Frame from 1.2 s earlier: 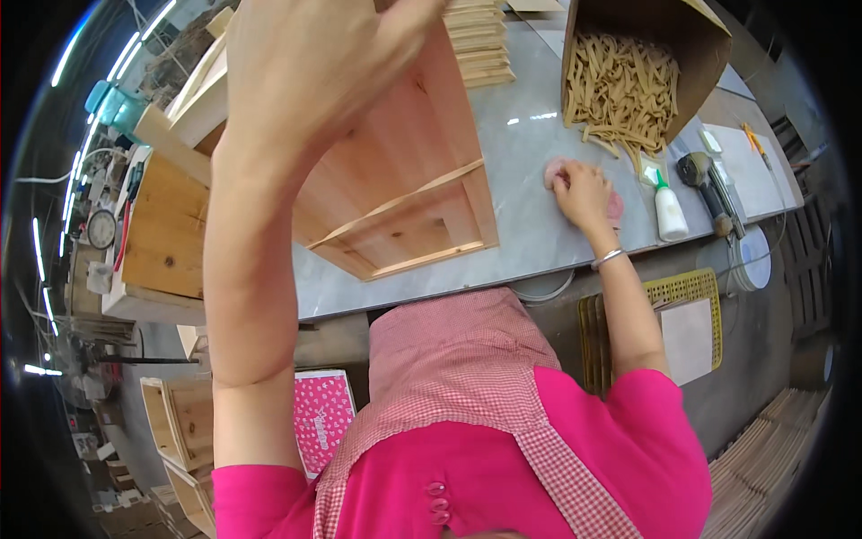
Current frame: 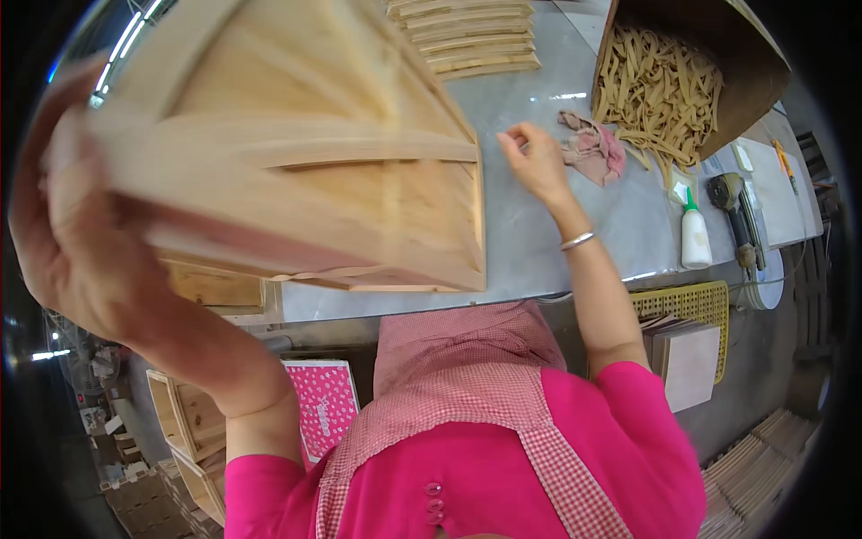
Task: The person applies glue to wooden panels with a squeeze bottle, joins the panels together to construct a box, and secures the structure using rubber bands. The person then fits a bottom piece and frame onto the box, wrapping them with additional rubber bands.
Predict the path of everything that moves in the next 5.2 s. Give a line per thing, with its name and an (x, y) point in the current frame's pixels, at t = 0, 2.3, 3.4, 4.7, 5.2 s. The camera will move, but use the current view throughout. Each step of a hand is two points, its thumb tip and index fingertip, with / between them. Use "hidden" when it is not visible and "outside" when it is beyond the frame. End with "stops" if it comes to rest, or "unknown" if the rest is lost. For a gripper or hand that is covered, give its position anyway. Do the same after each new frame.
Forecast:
tapered wooden box: (303, 148) (370, 218) (414, 118) (325, 169) (319, 246)
left hand: (67, 147)/(94, 85) (165, 261)/(149, 210) (320, 178)/(336, 176) outside (123, 203)/(84, 192)
right hand: (503, 136)/(510, 137) (548, 214)/(547, 191) unknown

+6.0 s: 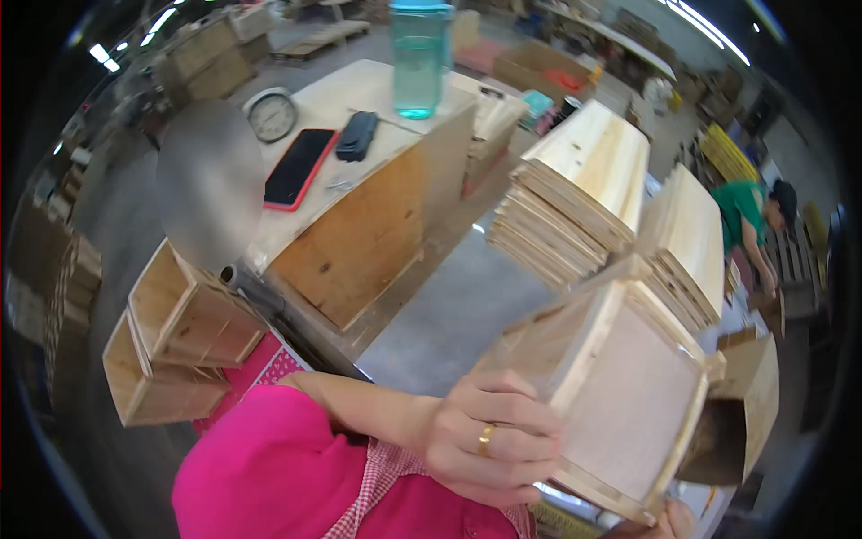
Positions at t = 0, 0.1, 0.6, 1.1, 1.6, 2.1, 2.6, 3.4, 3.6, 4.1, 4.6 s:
tapered wooden box: (599, 391) (603, 393) (590, 377) (588, 376) (587, 370) (582, 362) (556, 352) (556, 349) (517, 331) (500, 341) (529, 323)
tan rubber band: hidden hidden hidden hidden hidden hidden hidden hidden hidden (653, 435) (705, 402)
left hand: (535, 484)/(540, 464) (529, 481)/(529, 470) (615, 232)/(613, 247) (625, 235)/(626, 258) (612, 226)/(613, 255) (504, 320)/(515, 342) (573, 190)/(582, 216) (581, 186)/(578, 212) (558, 170)/(555, 198) (547, 170)/(542, 194) (564, 173)/(562, 204)
right hand: (652, 531)/(675, 513) (659, 529)/(664, 514) (715, 353)/(709, 348) (715, 344)/(703, 357) (698, 446)/(686, 443) (707, 321)/(696, 334) (695, 306)/(685, 324) (701, 304)/(689, 311) (679, 342)/(674, 341) (655, 430)/(653, 430) (701, 409)/(695, 412)

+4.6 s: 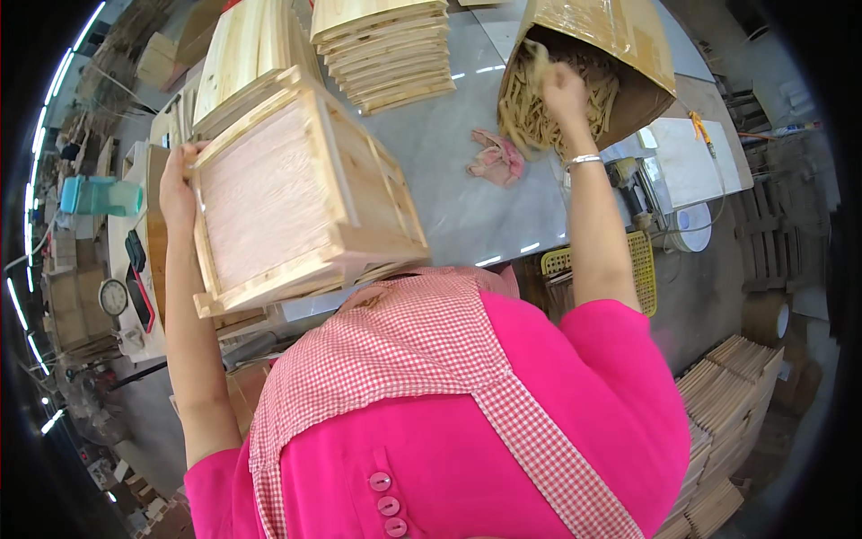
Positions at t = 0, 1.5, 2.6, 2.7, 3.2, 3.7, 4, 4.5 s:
tapered wooden box: (296, 195) (253, 220) (257, 211) (255, 214) (265, 206) (272, 191) (278, 187) (280, 194)
tan rubber band: (539, 65) (242, 199) (294, 289) (293, 291) hidden hidden hidden hidden
left hand: (176, 148)/(196, 154) (196, 267)/(188, 258) (225, 294)/(206, 274) (216, 292)/(198, 266) (175, 212)/(190, 186) (184, 208)/(203, 197) (186, 208)/(216, 197) (206, 196)/(247, 176)
right hand: (544, 73)/(546, 81) (368, 167)/(398, 122) (372, 221)/(352, 181) (369, 202)/(348, 154) (307, 118)/(307, 103) (296, 125)/(300, 106) (376, 128)/(373, 129) (382, 196)/(376, 195)

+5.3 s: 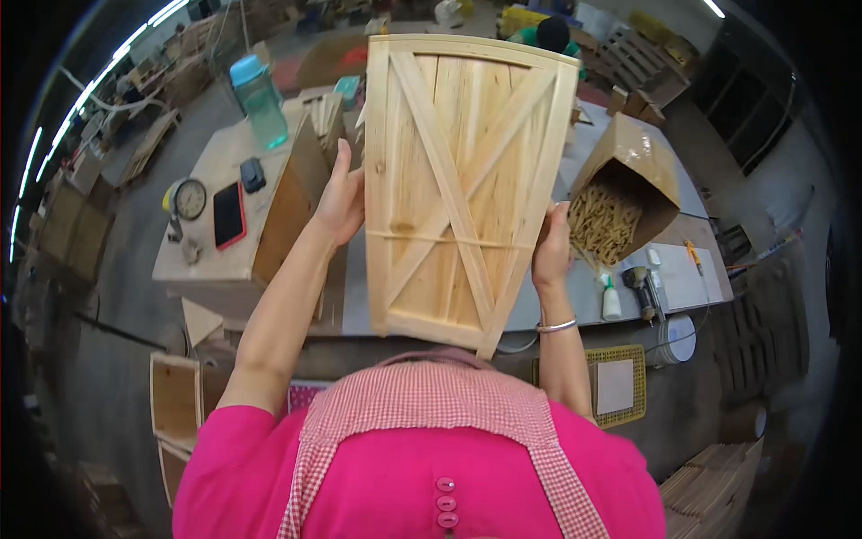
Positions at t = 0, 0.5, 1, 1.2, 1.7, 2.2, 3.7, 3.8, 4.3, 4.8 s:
tapered wooden box: (461, 195) (461, 197) (459, 198) (459, 201) (456, 200) (458, 205) (463, 196) (459, 201) (443, 195) (443, 206)
tan rubber band: (451, 240) (456, 284) (464, 286) (460, 290) hidden hidden hidden hidden hidden hidden
left hand: (341, 143)/(397, 162) (360, 221)/(392, 220) (356, 133)/(360, 143) (380, 120)/(381, 128) (376, 121)/(381, 128) (380, 138)/(382, 137) (382, 100)/(382, 105) (447, 97)/(439, 97) (497, 126)/(486, 123) (498, 131)/(475, 117)
right hand: (564, 205)/(529, 188) (537, 242)/(530, 229) (530, 132)/(524, 122) (509, 132)/(507, 118) (508, 133)/(504, 120) (422, 146)/(431, 110) (492, 112)/(491, 107) (526, 129)/(522, 136) (501, 139)/(501, 149) (496, 132)/(493, 139)

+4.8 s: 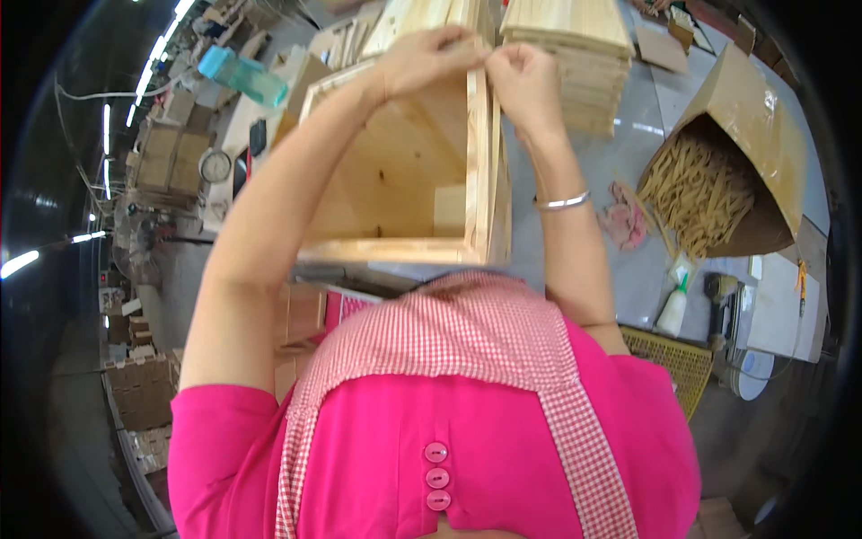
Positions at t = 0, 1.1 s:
tapered wooden box: (411, 168) (362, 196)
left hand: (479, 60)/(464, 40) (294, 226)/(309, 214)
right hand: (484, 61)/(489, 69) (522, 249)/(508, 225)

